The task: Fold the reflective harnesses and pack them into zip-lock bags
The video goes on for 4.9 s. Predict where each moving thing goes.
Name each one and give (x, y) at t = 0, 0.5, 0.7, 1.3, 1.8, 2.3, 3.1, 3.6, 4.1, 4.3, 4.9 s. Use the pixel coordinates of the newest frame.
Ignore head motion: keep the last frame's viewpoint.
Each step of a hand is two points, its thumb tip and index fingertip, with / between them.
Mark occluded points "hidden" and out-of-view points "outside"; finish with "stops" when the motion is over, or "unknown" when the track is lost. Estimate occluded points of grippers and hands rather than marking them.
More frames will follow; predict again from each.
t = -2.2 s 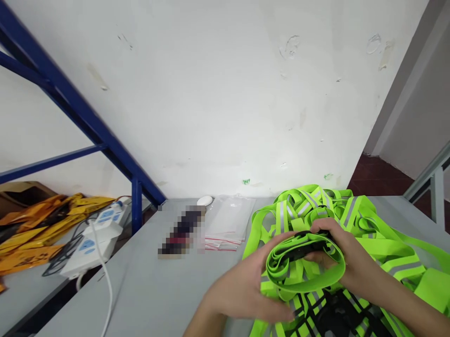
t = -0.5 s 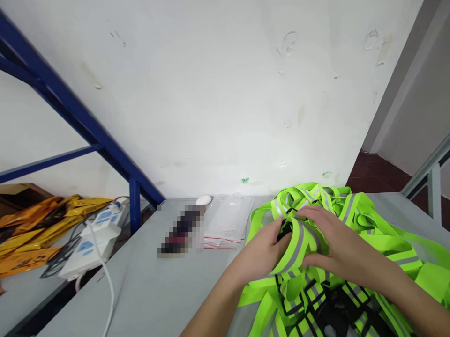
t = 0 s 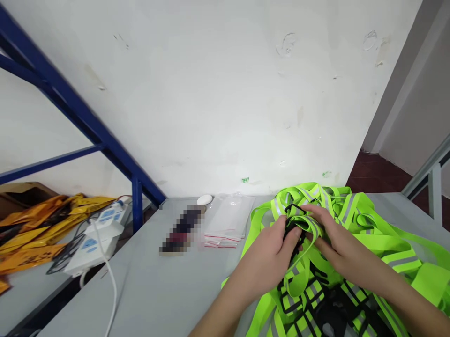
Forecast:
neon green reflective harness: (301, 239) (307, 242) (318, 244) (328, 226) (358, 166) (373, 274) (371, 268) (376, 264) (371, 284) (361, 288) (326, 280)
left hand: (298, 226)/(299, 235) (304, 246)/(299, 247) (306, 248)/(304, 254) (326, 239)/(306, 187) (367, 220)/(375, 228) unknown
right hand: (313, 234)/(301, 208) (324, 263)/(311, 205) (314, 256)/(303, 220) (342, 223)/(332, 221) (383, 167)/(365, 163) (430, 269)/(377, 255) (405, 261)/(374, 255) (413, 260)/(373, 250) (425, 316)/(386, 277) unknown

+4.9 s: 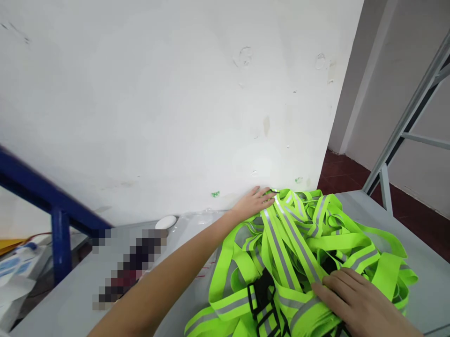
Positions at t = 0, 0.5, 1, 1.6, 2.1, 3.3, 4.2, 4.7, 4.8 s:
neon green reflective harness: (304, 295) (287, 277) (283, 262) (289, 268) (280, 250) (289, 246) (278, 232) stops
left hand: (263, 206)/(277, 205) (292, 306)/(293, 268) (274, 264)/(280, 260) (276, 303)/(287, 266) (276, 257)/(274, 239) (282, 255)/(285, 241) (265, 240)/(270, 241) (278, 248)/(279, 259) (273, 245)/(273, 258)
right hand: (332, 301)/(314, 292) (305, 279)/(298, 273) (286, 267)/(286, 256) (310, 279)/(291, 262) (286, 250)/(284, 241) (289, 249)/(287, 236) (289, 236)/(287, 225) (295, 229)/(295, 221) (295, 228)/(296, 220)

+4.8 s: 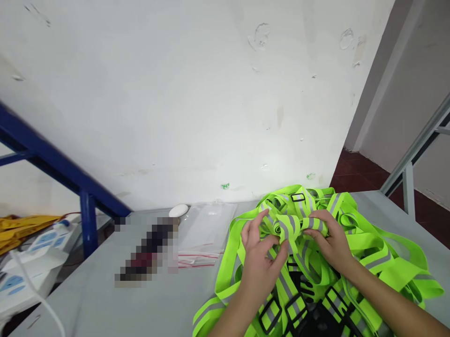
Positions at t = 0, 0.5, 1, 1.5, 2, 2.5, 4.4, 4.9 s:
neon green reflective harness: (292, 227) (297, 234) (288, 238) (296, 233) (296, 233) (301, 223) (292, 206) (279, 238)
left hand: (282, 241)/(282, 255) (284, 239)/(275, 220) (279, 222)/(268, 212) (293, 245)/(287, 218) (288, 236)/(283, 223) (281, 232)/(264, 212) unknown
right hand: (307, 226)/(308, 218) (307, 231)/(307, 218) (299, 249)/(293, 229) (302, 236)/(301, 226) (299, 238)/(299, 225) (312, 221)/(315, 213) (303, 211)/(304, 201) (308, 251)/(290, 243)

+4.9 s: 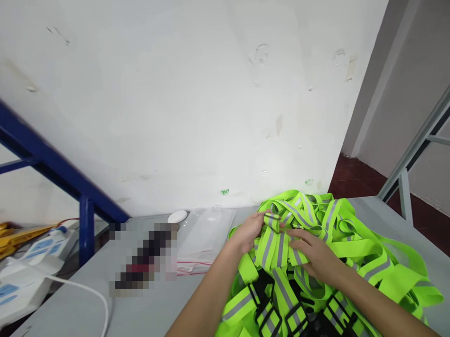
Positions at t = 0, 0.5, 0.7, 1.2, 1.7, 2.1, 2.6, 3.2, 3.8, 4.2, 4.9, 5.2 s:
neon green reflective harness: (278, 245) (290, 243) (288, 236) (288, 239) (302, 263) (292, 250) (297, 256) (301, 255) (306, 263) (308, 267) (307, 276) (297, 282)
clear zip-lock bag: (204, 240) (204, 240) (204, 240) (204, 240) (204, 240) (204, 240) (204, 240) (204, 240) (204, 240) (202, 244) (266, 232) (268, 229)
left hand: (278, 212)/(281, 219) (294, 260)/(287, 226) (288, 238)/(283, 227) (269, 227)/(274, 226) (288, 250)/(287, 240) (286, 247)/(280, 226) (287, 267)/(302, 245) (273, 260)/(283, 245) (198, 272)/(200, 260) (196, 261)/(203, 259) (294, 239)/(292, 244) (288, 240)/(296, 241)
right hand: (308, 258)/(289, 250) (298, 240)/(296, 233) (297, 238)/(297, 223) (297, 247)/(288, 242) (303, 245)/(298, 224) (317, 264)/(300, 225) (297, 261)/(288, 233) (315, 244)/(291, 233) unknown

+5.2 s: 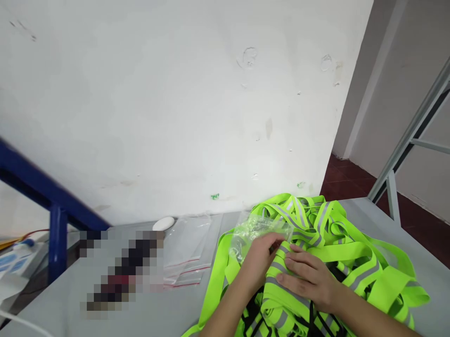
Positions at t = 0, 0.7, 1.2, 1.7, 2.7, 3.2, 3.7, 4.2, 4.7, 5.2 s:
neon green reflective harness: (287, 290) (284, 295) (283, 291) (283, 285) (289, 271) (296, 267) (299, 263) (295, 250) stops
clear zip-lock bag: (259, 234) (268, 223) (252, 223) (271, 222) (288, 218) (287, 210) (285, 212) (254, 221) (270, 211) (261, 222)
left hand: (279, 245)/(287, 246) (277, 245)/(285, 246) (269, 240)/(268, 249) (276, 242)/(282, 240) (270, 242)/(271, 242) (275, 240)/(281, 243) (282, 236)/(291, 237) (269, 239)/(280, 240) (276, 241)/(286, 238) (276, 244)/(276, 256)
right hand: (293, 285)/(278, 278) (287, 286)/(276, 285) (282, 293)/(272, 291) (292, 280)/(279, 275) (301, 263)/(284, 256) (305, 257)/(287, 245) (299, 261)/(293, 239) (303, 248)/(287, 232) (300, 252)/(285, 227) (305, 254)/(285, 226)

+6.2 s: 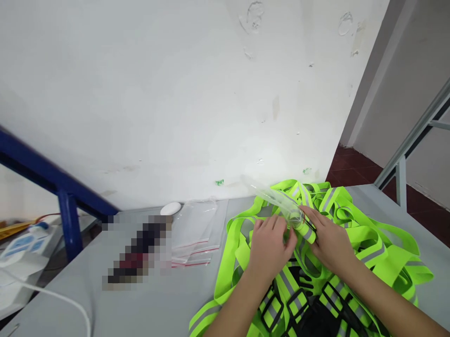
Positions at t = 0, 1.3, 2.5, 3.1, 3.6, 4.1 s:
neon green reflective harness: (304, 228) (302, 219) (288, 224) (286, 212) (278, 205) (276, 207)
clear zip-lock bag: (276, 200) (277, 203) (266, 208) (271, 202) (269, 198) (263, 199)
left hand: (288, 228)/(286, 235) (299, 234)/(297, 242) (277, 230)/(287, 223) (289, 230)/(296, 219) (271, 209)/(277, 219) (276, 216)/(270, 233)
right hand: (317, 236)/(299, 207) (316, 225)/(301, 205) (305, 245)/(301, 223) (305, 231)/(294, 216) (292, 223)/(284, 211) (290, 220)/(282, 210)

